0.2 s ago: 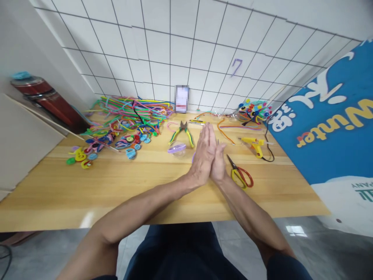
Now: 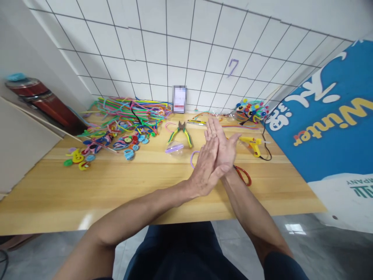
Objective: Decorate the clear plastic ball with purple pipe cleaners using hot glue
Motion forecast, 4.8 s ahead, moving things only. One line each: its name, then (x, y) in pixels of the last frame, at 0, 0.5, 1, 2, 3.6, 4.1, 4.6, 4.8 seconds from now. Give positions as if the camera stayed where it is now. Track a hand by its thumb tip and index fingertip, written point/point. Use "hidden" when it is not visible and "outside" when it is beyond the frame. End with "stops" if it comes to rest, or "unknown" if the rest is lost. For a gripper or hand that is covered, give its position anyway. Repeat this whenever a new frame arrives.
clear plastic ball wrapped with purple pipe cleaner: (175, 151) (175, 151) (175, 151) (175, 151) (175, 151) (160, 160) (170, 155) (174, 154)
left hand: (227, 170)/(219, 137) (234, 186)/(227, 152) (228, 166)/(222, 141) (214, 140)/(204, 142) unknown
right hand: (240, 129)/(208, 114) (249, 128)/(213, 114) (247, 134)/(212, 119) (258, 129)/(213, 116) (168, 162)/(171, 141) (162, 161)/(168, 140) (173, 157)/(178, 138) (175, 158)/(180, 141)

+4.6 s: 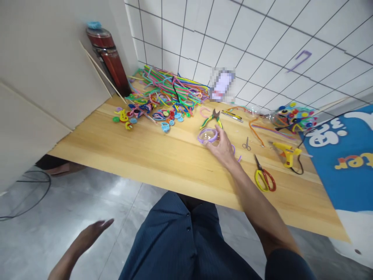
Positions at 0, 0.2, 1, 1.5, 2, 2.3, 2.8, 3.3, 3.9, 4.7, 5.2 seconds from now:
clear plastic ball wrapped with purple pipe cleaner: (208, 138) (210, 139) (225, 139) (221, 138) (219, 136) (217, 136) (218, 136) (219, 136) (219, 137) (221, 135) (217, 134)
right hand: (205, 142)/(213, 125) (206, 143)/(214, 128) (200, 168)/(195, 159) (229, 141)/(225, 138) (222, 144)/(221, 137) (219, 145)/(220, 136) (219, 144)/(220, 136) (221, 143)/(222, 139) (220, 144)/(221, 139) (257, 143)/(255, 145) (281, 157)/(294, 161)

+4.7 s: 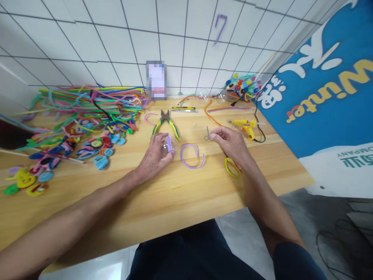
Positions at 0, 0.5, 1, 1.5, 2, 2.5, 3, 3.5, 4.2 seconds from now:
yellow hot glue gun: (245, 126) (246, 125) (239, 114) (208, 127) (204, 139) stops
right hand: (212, 135)/(211, 136) (243, 132)/(254, 132) (234, 121)/(236, 124) (195, 136)/(205, 139) (196, 144)/(198, 142) (195, 144)/(197, 143) (195, 144)/(199, 146) stops

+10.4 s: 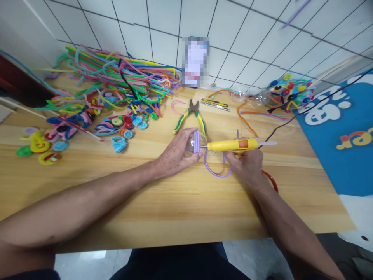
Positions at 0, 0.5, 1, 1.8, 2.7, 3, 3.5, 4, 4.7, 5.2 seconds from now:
curled purple pipe cleaner: (217, 163) (217, 163) (217, 163) (217, 163) (217, 163) (218, 163) (260, 138) (238, 138) (210, 129) (205, 131)
yellow hot glue gun: (234, 145) (234, 145) (234, 145) (279, 132) (271, 129) stops
right hand: (226, 149)/(228, 149) (226, 149)/(228, 149) (227, 148)/(229, 149) (273, 136)/(276, 135) (261, 149)/(263, 143) (227, 169)/(230, 173) (246, 156)/(238, 149) (248, 141)/(256, 135) (209, 134)/(213, 136) (201, 140)/(203, 139)

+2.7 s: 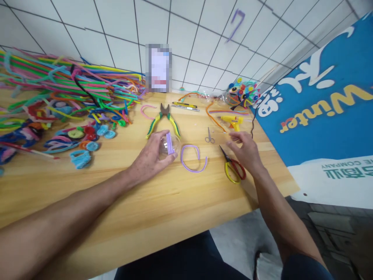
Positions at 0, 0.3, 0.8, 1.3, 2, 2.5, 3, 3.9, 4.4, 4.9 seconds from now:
curled purple pipe cleaner: (193, 159) (193, 160) (218, 131) (205, 134) (178, 129) (173, 131) (174, 131) (179, 133) stops
right hand: (227, 141)/(229, 136) (203, 164)/(206, 167) (211, 149)/(207, 144) (213, 135)/(220, 130) (177, 133)/(183, 135) (171, 141)/(174, 140) (169, 141)/(174, 140) (169, 141)/(175, 140) (168, 140)/(175, 140) (168, 138)/(174, 137)

